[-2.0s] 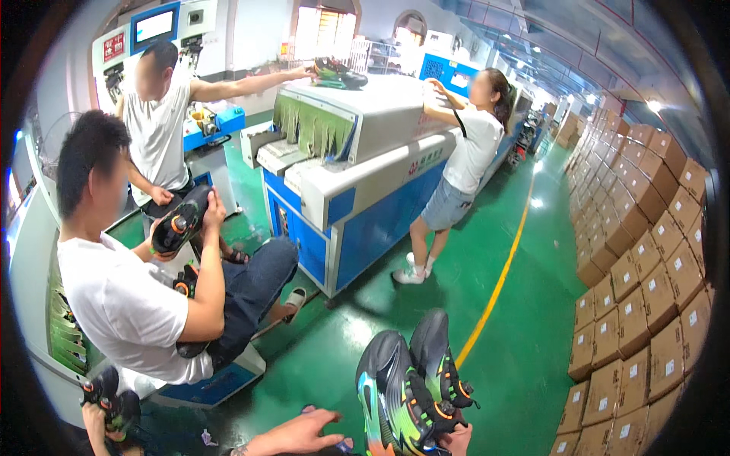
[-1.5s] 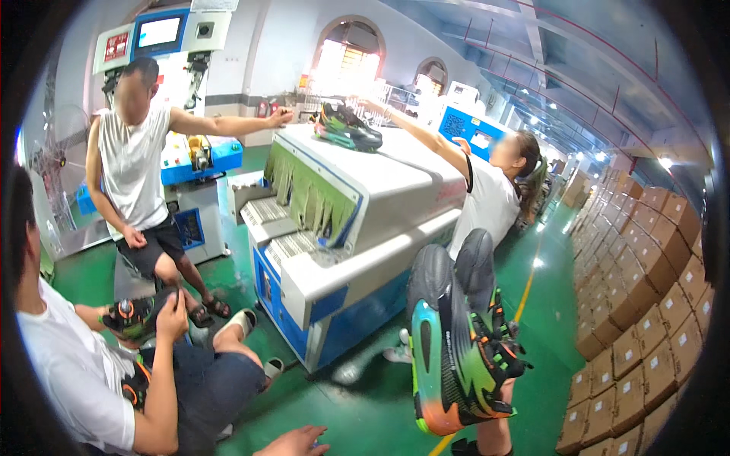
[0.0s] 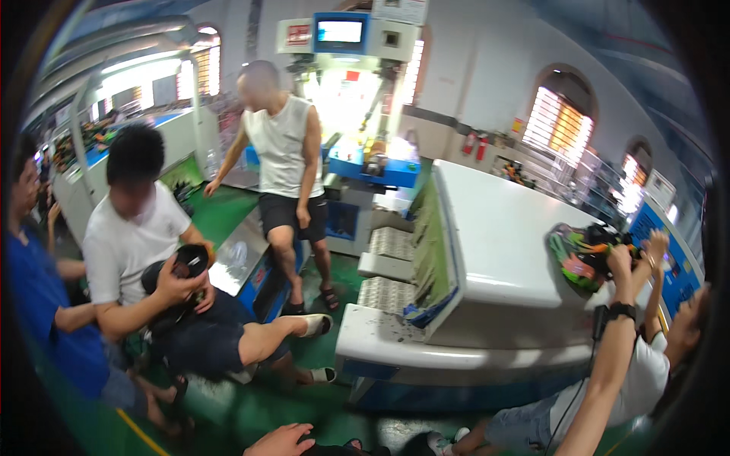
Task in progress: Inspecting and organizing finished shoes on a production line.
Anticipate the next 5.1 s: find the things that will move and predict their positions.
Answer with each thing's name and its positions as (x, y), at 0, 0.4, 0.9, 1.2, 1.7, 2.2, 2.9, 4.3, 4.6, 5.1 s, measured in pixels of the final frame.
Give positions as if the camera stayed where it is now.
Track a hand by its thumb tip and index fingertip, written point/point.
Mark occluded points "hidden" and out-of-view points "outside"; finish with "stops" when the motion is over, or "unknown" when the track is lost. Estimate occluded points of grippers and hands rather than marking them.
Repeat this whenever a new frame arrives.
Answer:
pair of black and green sneakers: (584, 255) (583, 258) (516, 310) hidden hidden hidden hidden hidden hidden hidden
black and green sneaker with orange dial: hidden hidden hidden hidden hidden hidden hidden (140, 244) (140, 236) (141, 275)
black and green sneaker with orange dial: hidden hidden hidden hidden hidden hidden hidden hidden (155, 232) (154, 275)
left hand: (312, 440)/(308, 426) (310, 453)/(307, 438) outside outside outside (163, 424)/(165, 425) (125, 342)/(127, 343) (120, 268)/(124, 269) (122, 267)/(126, 267) (129, 290)/(134, 279)
right hand: (563, 291)/(564, 290) (569, 293)/(570, 290) (304, 425)/(299, 419) outside/(202, 455) (185, 443)/(185, 434) (133, 390)/(133, 383) (101, 312)/(106, 307) (146, 237)/(148, 237) (144, 243)/(147, 246) (135, 285)/(140, 288)

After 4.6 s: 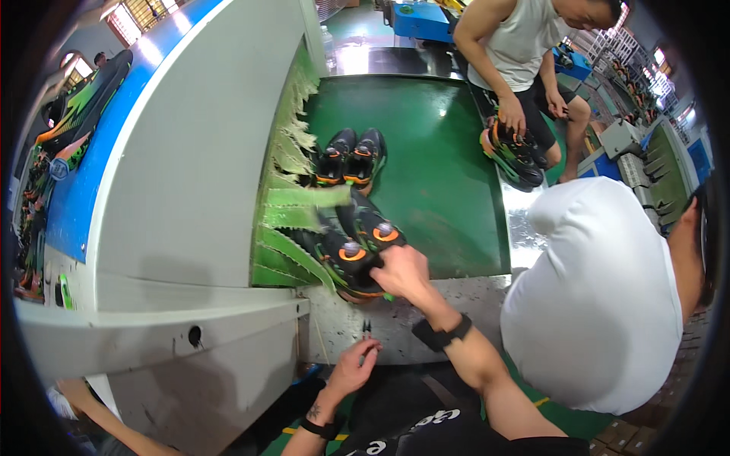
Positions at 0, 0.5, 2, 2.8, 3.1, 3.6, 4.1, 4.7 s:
black and green sneaker with orange dial: (342, 260) (416, 326) outside outside outside outside stops
black and green sneaker with orange dial: (374, 228) (460, 310) (457, 317) stops
left hand: (375, 352)/(377, 344) (421, 367)/(408, 343) outside outside outside outside outside outside
right hand: (379, 272)/(387, 270) (449, 356)/(453, 351) outside outside outside outside outside outside

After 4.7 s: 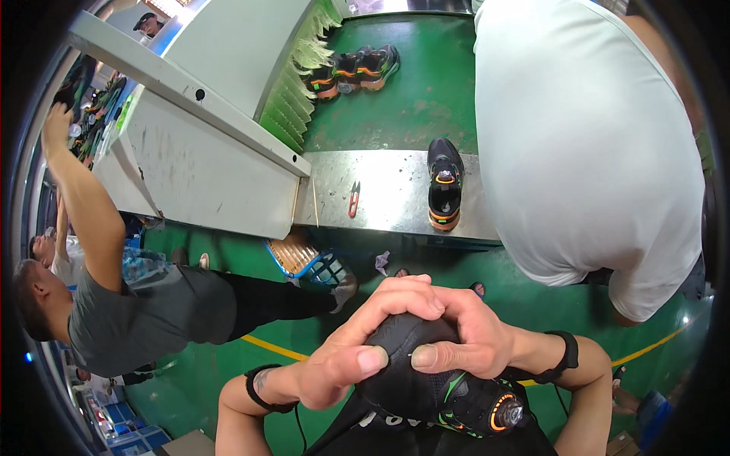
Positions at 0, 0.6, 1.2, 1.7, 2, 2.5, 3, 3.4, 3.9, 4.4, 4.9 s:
black and green sneaker with orange dial: (439, 376) (430, 375) (445, 386) (497, 396) (486, 406) (453, 369) (432, 334) (440, 338) (409, 294) (360, 255) (444, 258)
left hand: (378, 362)/(433, 317) (359, 354)/(420, 311) (373, 324)/(418, 296) (447, 363)/(481, 328) (441, 358)/(467, 304) (420, 304)/(447, 269) (407, 330)/(421, 268) (410, 305)/(452, 262) (391, 329)/(401, 279) (358, 284)/(382, 271) (379, 226)/(368, 209)
right hand: (412, 367)/(390, 320) (401, 367)/(394, 319) (386, 354)/(386, 298) (444, 392)/(431, 343) (440, 391)/(427, 347) (432, 343)/(422, 299) (444, 335)/(429, 264) (428, 344)/(417, 281) (401, 233)/(391, 214) (404, 327)/(413, 262) (464, 328)/(474, 295)

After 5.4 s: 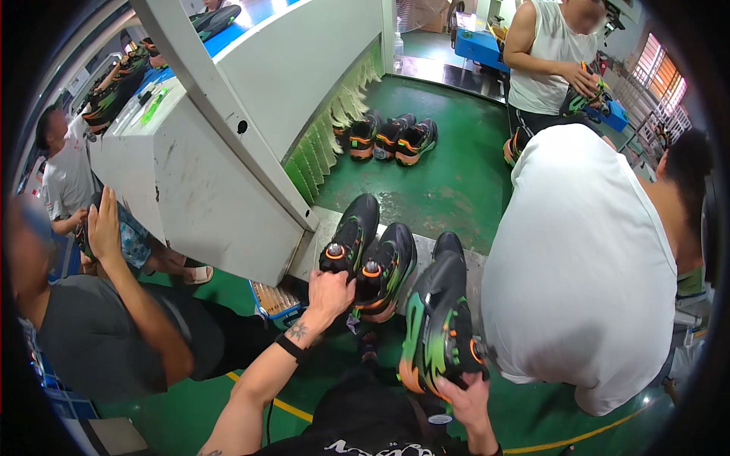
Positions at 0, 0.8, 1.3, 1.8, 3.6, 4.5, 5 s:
black and green sneaker with orange dial: (439, 328) (413, 276) stops
black and green sneaker with orange dial: (448, 244) (448, 244) (431, 242) (445, 267) (438, 429) (448, 430) (426, 426)
pair of black and green sneakers: (368, 258) (340, 256) (350, 262) (359, 262) stops
left hand: (355, 280)/(345, 284) (333, 285)/(321, 289) (347, 294)/(334, 295) (353, 296)/(340, 268) (398, 443)/(417, 389) (424, 441)/(424, 388) (407, 430)/(406, 377)
right hand: (439, 383)/(460, 348) (401, 310)/(439, 288) (436, 302)/(465, 284) (425, 340)/(459, 314) (438, 407)/(405, 371) (448, 405)/(407, 388) (431, 388)/(387, 381)

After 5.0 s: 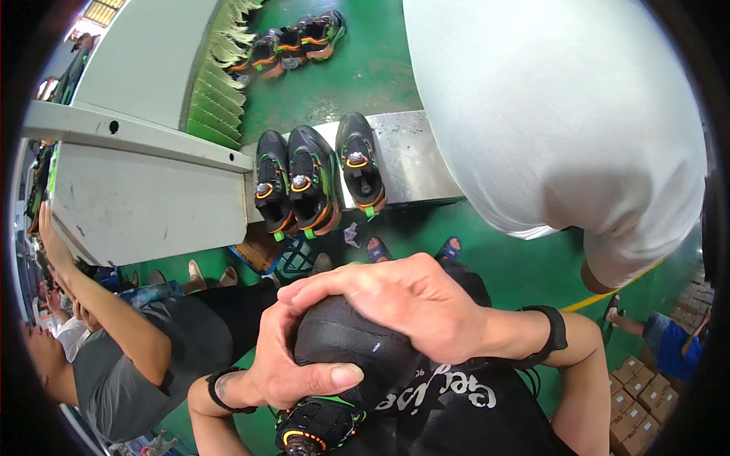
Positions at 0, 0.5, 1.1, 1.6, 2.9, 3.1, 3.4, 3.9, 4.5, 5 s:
black and green sneaker with orange dial: (359, 163) (359, 163) (359, 163) (359, 163) (371, 200) (380, 255) (377, 300) (367, 338) (382, 300) (406, 311)
black and green sneaker with orange dial: (340, 370) (346, 374) (321, 336) (417, 234) (423, 178) (451, 249) (470, 314) (391, 249) (440, 257) (454, 275)
pair of black and green sneakers: (295, 182) (295, 182) (295, 182) (295, 182) (295, 182) (295, 182) (295, 182) (295, 182) (306, 177) (303, 208)
left hand: (359, 367)/(354, 285) (353, 375)/(368, 291) (296, 283)/(317, 263) (380, 183)/(370, 180) (349, 207)/(330, 175) (358, 202)/(349, 188) (362, 219)/(372, 190) (358, 244)/(369, 229) (320, 207)/(306, 216) (303, 258)/(294, 250)
right hand: (356, 297)/(306, 303) (405, 318)/(339, 280) (343, 268)/(325, 241) (449, 265)/(441, 215) (415, 198)/(439, 199) (409, 230)/(439, 222) (410, 288)/(434, 267) (414, 323)/(445, 300) (452, 319)/(479, 322) (451, 334)/(472, 337)

